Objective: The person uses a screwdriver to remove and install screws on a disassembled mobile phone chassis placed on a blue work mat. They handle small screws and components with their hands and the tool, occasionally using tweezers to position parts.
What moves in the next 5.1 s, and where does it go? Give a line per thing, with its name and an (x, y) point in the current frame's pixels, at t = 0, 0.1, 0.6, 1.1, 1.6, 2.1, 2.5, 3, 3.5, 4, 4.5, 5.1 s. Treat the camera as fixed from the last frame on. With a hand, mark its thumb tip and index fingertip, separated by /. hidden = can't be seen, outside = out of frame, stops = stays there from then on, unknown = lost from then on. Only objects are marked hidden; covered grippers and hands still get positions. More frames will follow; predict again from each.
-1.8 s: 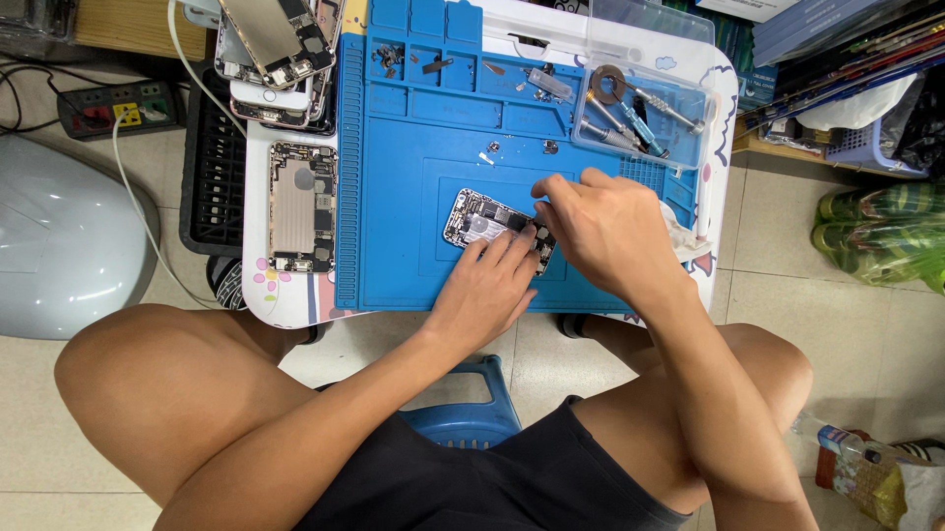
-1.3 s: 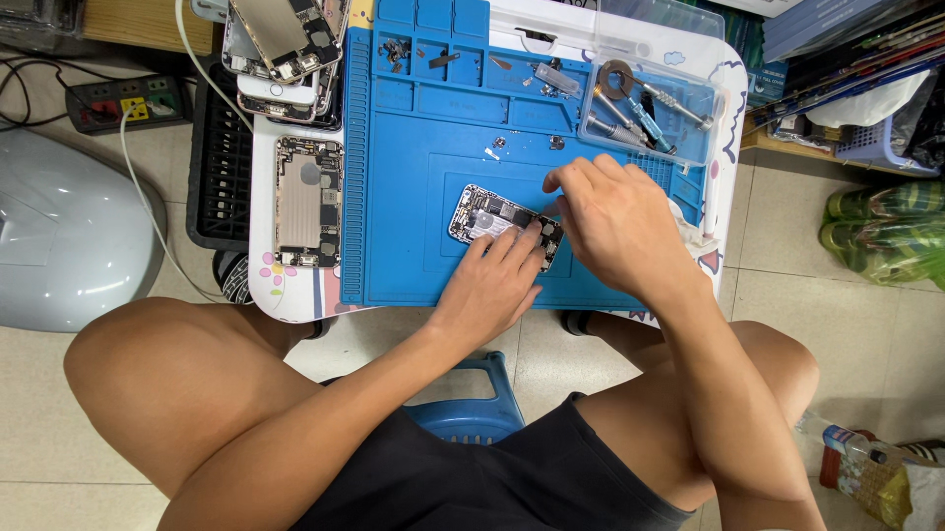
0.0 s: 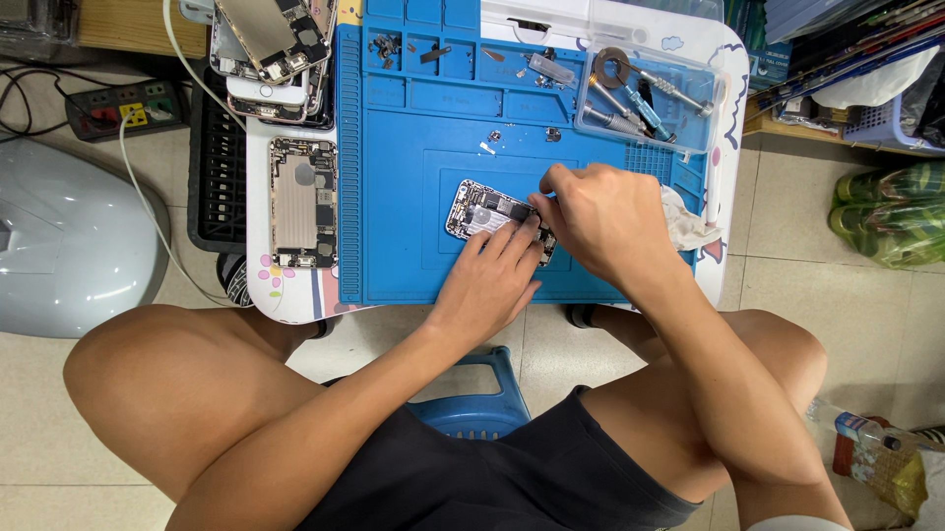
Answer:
open phone chassis: (499, 221) (498, 221) (500, 221) (500, 221) (506, 222) (506, 220) (508, 223) (508, 226) (508, 225) (515, 244) (510, 255) (512, 264)
short silver screwdriver: (551, 204) (551, 204) (564, 200) (577, 196) (591, 192) (697, 112) (664, 90) (660, 99) stops
left hand: (539, 280)/(539, 245) (539, 281)/(539, 244) (538, 282)/(538, 246) (540, 281)/(538, 246) (540, 284)/(539, 248) (535, 284)/(538, 246) (536, 287)/(542, 251) (532, 292)/(542, 254) (470, 249)/(450, 204) (478, 229)/(478, 200) (509, 210)/(515, 181) (518, 222)/(527, 202)
right hand: (549, 200)/(554, 192) (550, 208)/(552, 193) (553, 213)/(558, 207) (548, 201)/(564, 204) (589, 195)/(586, 187) (699, 128)/(704, 107) (666, 106)/(665, 86) (668, 119)/(663, 94) (540, 265)/(545, 209) (548, 252)/(545, 250) (530, 281)/(528, 282) (540, 224)/(538, 215)

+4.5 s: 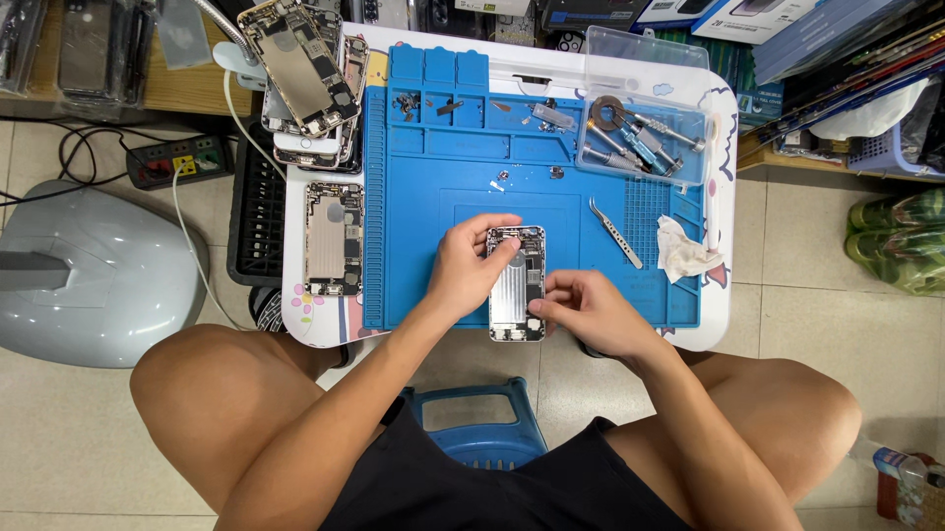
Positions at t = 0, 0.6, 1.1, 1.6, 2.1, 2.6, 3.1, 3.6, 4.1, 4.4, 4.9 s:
curved metal tweezers: (617, 235) (617, 235) (610, 227) (582, 227) (557, 245) stops
left hand: (513, 241)/(518, 215) (522, 252)/(530, 234) (520, 253)/(519, 240) (525, 259)/(520, 236) (528, 277)/(526, 248) (528, 278)/(526, 248) stops
right hand: (534, 307)/(533, 308) (543, 254)/(541, 246) (594, 213)/(600, 206) (575, 227)/(575, 229) (554, 246)/(548, 252) (550, 247)/(545, 255) (551, 239)/(547, 243) (548, 245)/(548, 244) stops

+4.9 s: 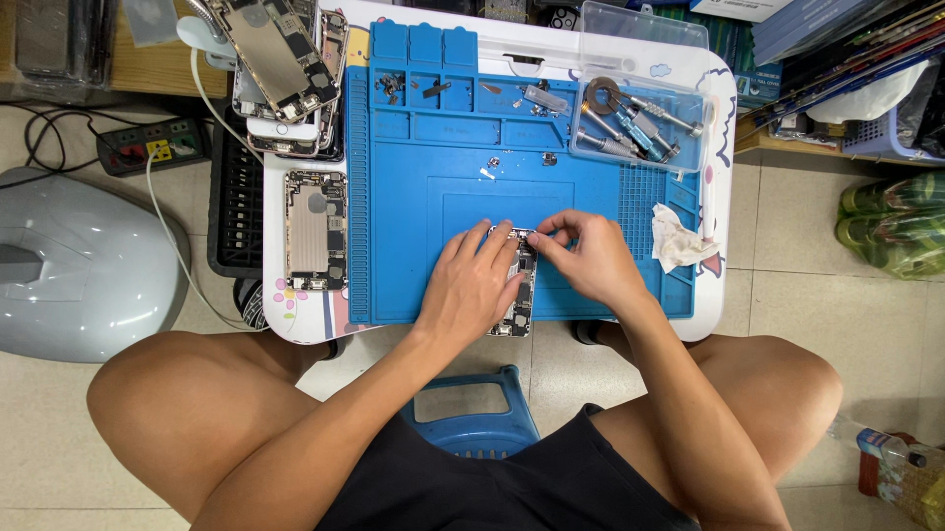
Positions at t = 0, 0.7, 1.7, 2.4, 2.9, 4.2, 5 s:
curved metal tweezers: (552, 236) (597, 201) (583, 255) (581, 234) (596, 182) (561, 176) (563, 230)
left hand: (521, 277)/(514, 243) (512, 264)/(516, 242) (515, 232)/(520, 234) (512, 229)/(517, 235) (500, 212)/(495, 243) (500, 229)/(502, 217) (517, 222)/(515, 217)
right hand: (536, 238)/(540, 232) (590, 200)/(583, 184) (561, 249)/(553, 249) (555, 237)/(547, 230) (572, 177)/(573, 173) (545, 170)/(545, 169) (543, 230)/(539, 224)

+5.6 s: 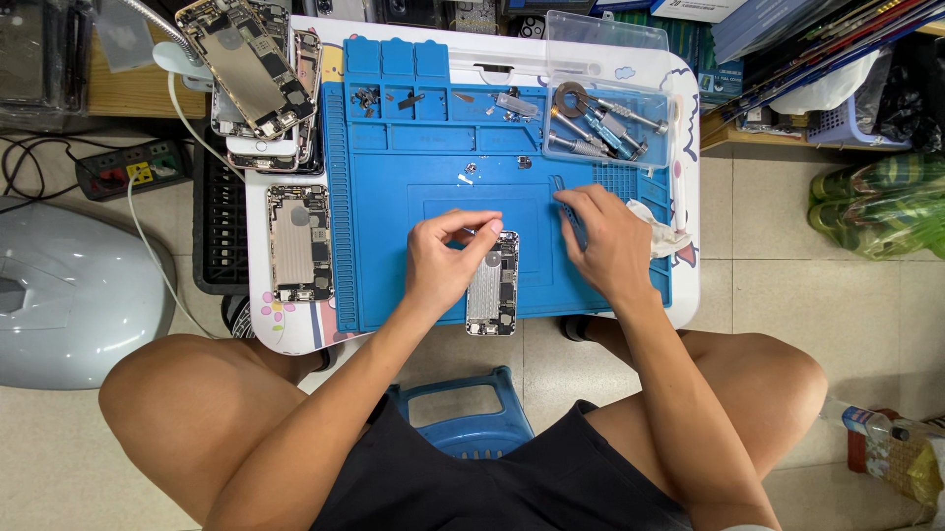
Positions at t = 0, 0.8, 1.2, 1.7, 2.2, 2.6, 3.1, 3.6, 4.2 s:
curved metal tweezers: (569, 212) (549, 217) stops
short silver screwdriver: (613, 125) (613, 125) (613, 125) (619, 127) (665, 126) (609, 189) (611, 200) (594, 214) (579, 218)
left hand: (499, 223)/(499, 212) (504, 241)/(506, 229) (504, 242)/(504, 232) (503, 237)/(504, 227) (504, 237)/(508, 227) (515, 246)/(514, 233) stops
right hand: (566, 209)/(555, 198) (616, 154)/(611, 148) (619, 144)/(631, 133) (613, 140)/(633, 132) (638, 119)/(646, 116) (598, 177)/(604, 191) (588, 198)/(594, 195) (576, 206)/(578, 208) (561, 208)/(563, 213)

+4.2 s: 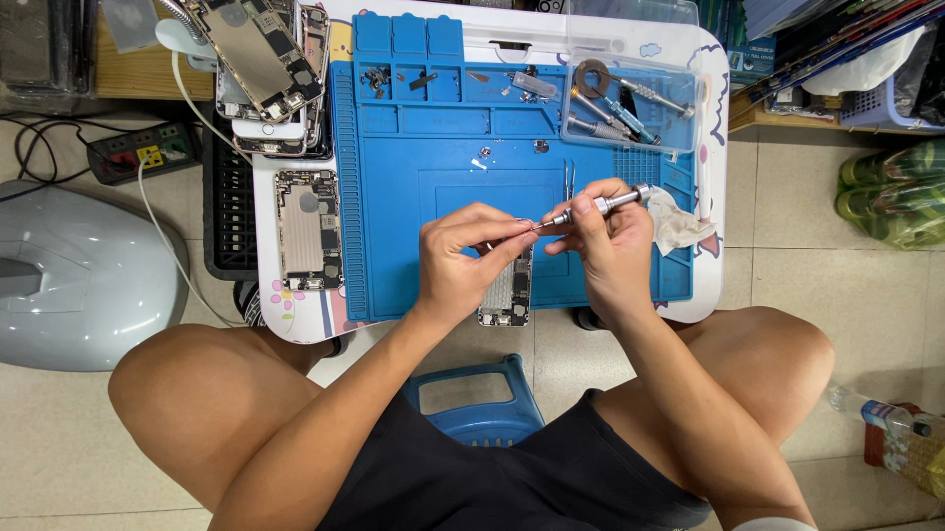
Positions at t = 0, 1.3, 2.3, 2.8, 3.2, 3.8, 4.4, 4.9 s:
short silver screwdriver: (598, 207) (655, 94) (640, 110) stops
long silver screwdriver with wide cap: (657, 97) hidden (645, 82) (653, 87) (694, 143) (648, 173) (627, 200) (617, 204)
right hand: (579, 195)/(580, 200) (649, 94)/(656, 83) (664, 106)/(653, 101) (662, 118)/(653, 110) (670, 137)/(675, 134) (628, 171)/(630, 170) (590, 202)/(604, 197) (583, 203)/(597, 200)

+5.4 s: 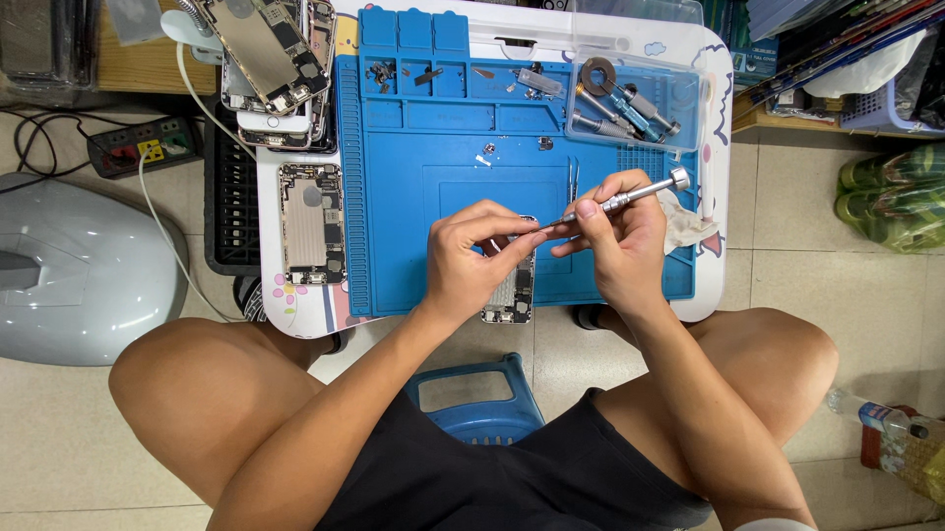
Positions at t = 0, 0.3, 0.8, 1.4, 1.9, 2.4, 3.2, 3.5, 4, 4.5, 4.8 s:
long silver screwdriver with wide cap: (622, 199) (619, 199) (582, 204) (564, 207) (561, 206) (556, 210) (548, 202) (541, 208) stops
left hand: (539, 233)/(540, 223) (541, 233)/(537, 217) (510, 260)/(506, 228) stops
right hand: (584, 202)/(598, 199) (583, 200)/(597, 199) (544, 211)/(559, 213) (530, 213)/(543, 212) (526, 214)/(539, 213) (524, 216)/(539, 214) (526, 207)/(551, 169) (552, 198)/(542, 169) (547, 200)/(536, 166) (542, 201)/(534, 168) (540, 199)/(543, 169)

